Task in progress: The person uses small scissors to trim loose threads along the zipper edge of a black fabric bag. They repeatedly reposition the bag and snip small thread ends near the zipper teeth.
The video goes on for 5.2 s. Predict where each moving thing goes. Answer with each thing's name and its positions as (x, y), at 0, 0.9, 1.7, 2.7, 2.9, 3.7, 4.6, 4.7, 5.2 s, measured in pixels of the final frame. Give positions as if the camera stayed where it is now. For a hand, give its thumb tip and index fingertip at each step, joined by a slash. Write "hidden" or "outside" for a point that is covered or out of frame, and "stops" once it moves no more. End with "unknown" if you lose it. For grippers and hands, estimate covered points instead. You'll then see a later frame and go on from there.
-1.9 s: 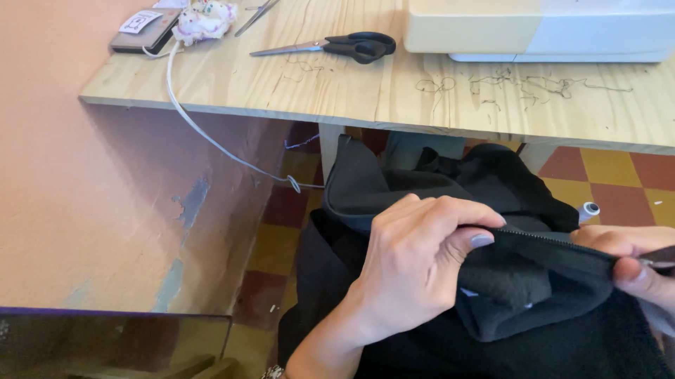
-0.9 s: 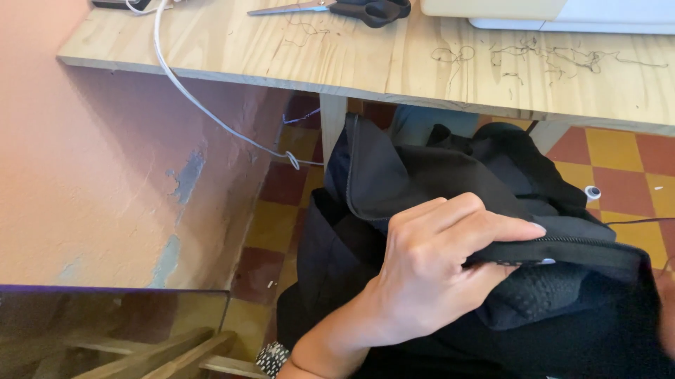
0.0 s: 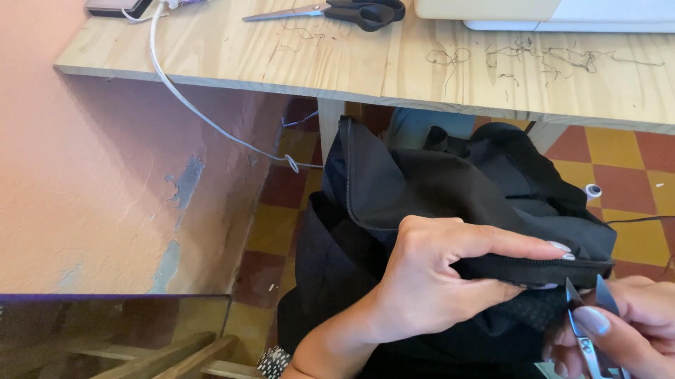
black zippered fabric bag: (464, 237) (460, 234) (459, 235) (453, 234) (454, 233) (464, 235) (480, 235) (481, 236) (498, 241)
small metal thread snips: (591, 332) (565, 317) (586, 324) (587, 317) (591, 325) (590, 323) (668, 323) (653, 334) (596, 326)
left hand: (538, 277)/(552, 246) (538, 271)/(545, 242) (534, 275)/(545, 249) (534, 271)/(539, 242) (529, 271)/(531, 240) (534, 275)/(535, 243) (524, 269)/(515, 242) (523, 262)/(512, 237) (532, 258)/(515, 238)
right hand: (576, 310)/(555, 336) (555, 293)/(540, 338) (575, 302)/(565, 349) (588, 288)/(550, 298) (583, 294)/(552, 333) (581, 294)/(567, 342) (673, 318)/(655, 280) (650, 309)/(615, 316) (588, 298)/(562, 341)

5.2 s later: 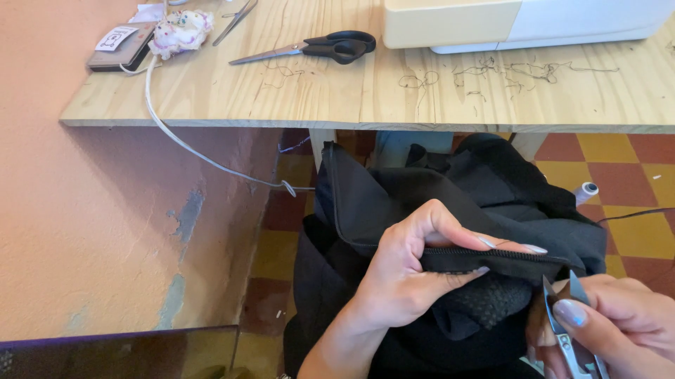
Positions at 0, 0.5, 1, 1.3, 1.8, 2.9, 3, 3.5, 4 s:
small metal thread snips: (570, 328) (567, 324) (569, 328) (568, 323) (559, 325) (539, 322) (540, 322) (609, 321) (560, 324)
left hand: (489, 268)/(474, 250) (489, 268)/(474, 251) (486, 266)/(470, 250) (486, 268)/(470, 253) (485, 277)/(471, 253) (495, 263)/(459, 253) (498, 264)/(460, 254) (489, 256)/(454, 252) (487, 254)/(453, 251)
right hand: (557, 302)/(542, 346) (547, 295)/(543, 343) (554, 298)/(547, 347) (553, 292)/(543, 342) (543, 293)/(541, 348) (525, 292)/(521, 332) (525, 293)/(524, 333) (609, 276)/(570, 300) (541, 291)/(537, 353)

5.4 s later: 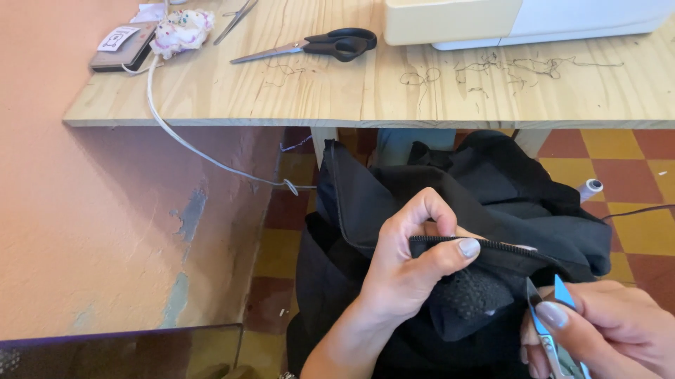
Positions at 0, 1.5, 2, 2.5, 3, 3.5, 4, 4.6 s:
small metal thread snips: (552, 328) (542, 316) (542, 306) (553, 310) (589, 319) (564, 313) (559, 315) (587, 332)
left hand: (476, 243)/(448, 241) (492, 257)/(440, 241) (476, 237)/(438, 228) (481, 241)/(439, 233) (475, 236)/(438, 231) (475, 237)/(437, 234) (473, 238)/(437, 235) (462, 228)/(429, 227)
right hand: (537, 302)/(532, 351) (524, 286)/(517, 328) (534, 274)/(513, 317) (544, 274)/(525, 321) (598, 278)/(559, 304) (551, 278)/(545, 349) (547, 277)/(539, 349) (587, 304)/(561, 313)

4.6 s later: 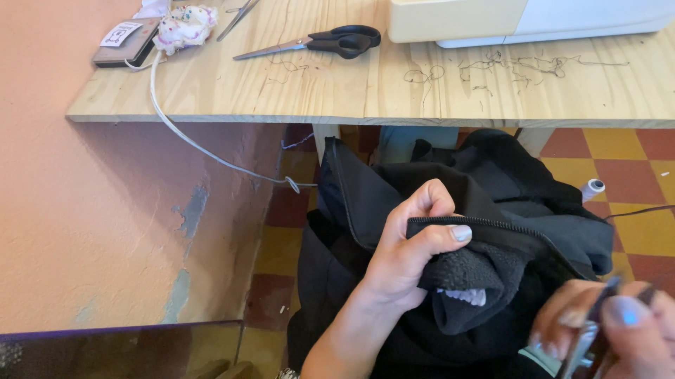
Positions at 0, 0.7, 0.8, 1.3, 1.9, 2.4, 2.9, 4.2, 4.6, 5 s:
black zippered fabric bag: (464, 258) (465, 259) (465, 259) (465, 259) (464, 258) (460, 258) (460, 259) (448, 265) (449, 266) (446, 260)
small metal thread snips: (587, 335) (554, 313) (553, 312) (543, 309) (602, 294) (622, 253) (623, 262) hidden (620, 239) (621, 237)
left hand: (463, 231)/(430, 229) (460, 230)/(427, 226) (460, 230)/(426, 227) (459, 230)/(427, 226) (457, 230)/(429, 229) (461, 237)/(430, 238) (463, 238)/(431, 237) (457, 237)/(429, 236) (444, 242)/(442, 239) (469, 282)/(449, 247)
right hand: (587, 306)/(561, 315) (545, 274)/(528, 328) (541, 275)/(531, 340) (535, 274)/(513, 316) (639, 271)/(592, 273) (553, 239)/(564, 242) (546, 245)/(561, 241) (583, 243)/(580, 176) (555, 257)/(549, 241) (562, 255)/(559, 237)

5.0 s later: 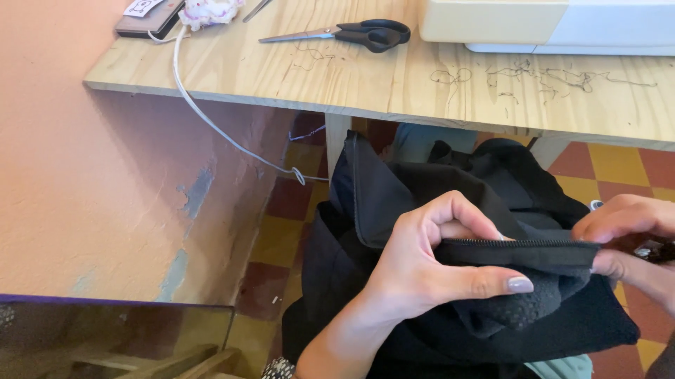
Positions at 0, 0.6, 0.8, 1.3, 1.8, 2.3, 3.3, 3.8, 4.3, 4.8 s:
black zippered fabric bag: (472, 258) (469, 262) (469, 263) (459, 262) (446, 261) (443, 255) (444, 256) (447, 257) (450, 252) (451, 253)
small metal thread snips: (652, 251) (674, 277) (668, 272) (665, 284) (661, 298) (628, 261) (643, 222) (630, 257) (601, 251) (625, 251)
left hand: (513, 278)/(489, 243) (529, 281)/(496, 258) (524, 280)/(500, 259) (523, 281)/(492, 254) (517, 279)/(493, 253) (520, 266)/(494, 250) (511, 266)/(490, 244) (513, 265)/(488, 242) (504, 256)/(482, 234) (509, 261)/(484, 238)
right hand: (587, 264)/(585, 246) (593, 290)/(598, 260) (585, 289)/(590, 259) (605, 257)/(618, 260) (561, 282)/(551, 255) (550, 255)/(550, 263) (572, 211)/(570, 215) (557, 251)/(536, 250) (582, 215)/(552, 217) (559, 249)/(537, 240)

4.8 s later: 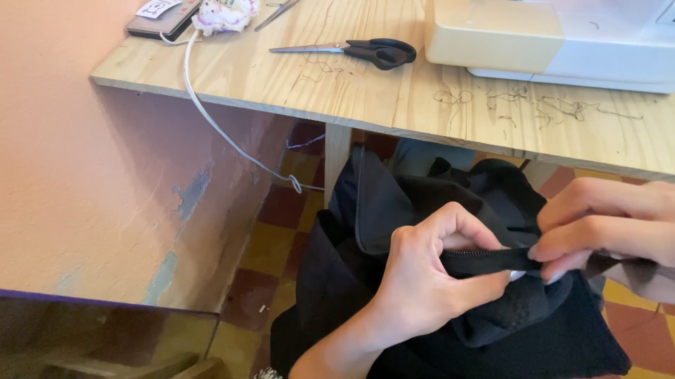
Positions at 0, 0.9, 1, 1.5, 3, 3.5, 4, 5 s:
black zippered fabric bag: (456, 265) (455, 266) (455, 266) (448, 271) (442, 284) (464, 275) (466, 279) (449, 278)
small metal thread snips: (622, 270) (642, 348) (639, 337) (621, 270) hidden hidden hidden hidden
left hand: (515, 274)/(491, 251) (498, 262)/(478, 256) (484, 250)/(481, 260) (478, 274)/(466, 286) (418, 253)/(413, 267) (415, 241)/(402, 268) (467, 265)/(467, 272) (456, 262)/(452, 271)
right hand: (559, 266)/(538, 256) (569, 296)/(590, 311) (569, 312)/(589, 322) (559, 298)/(531, 236) unknown

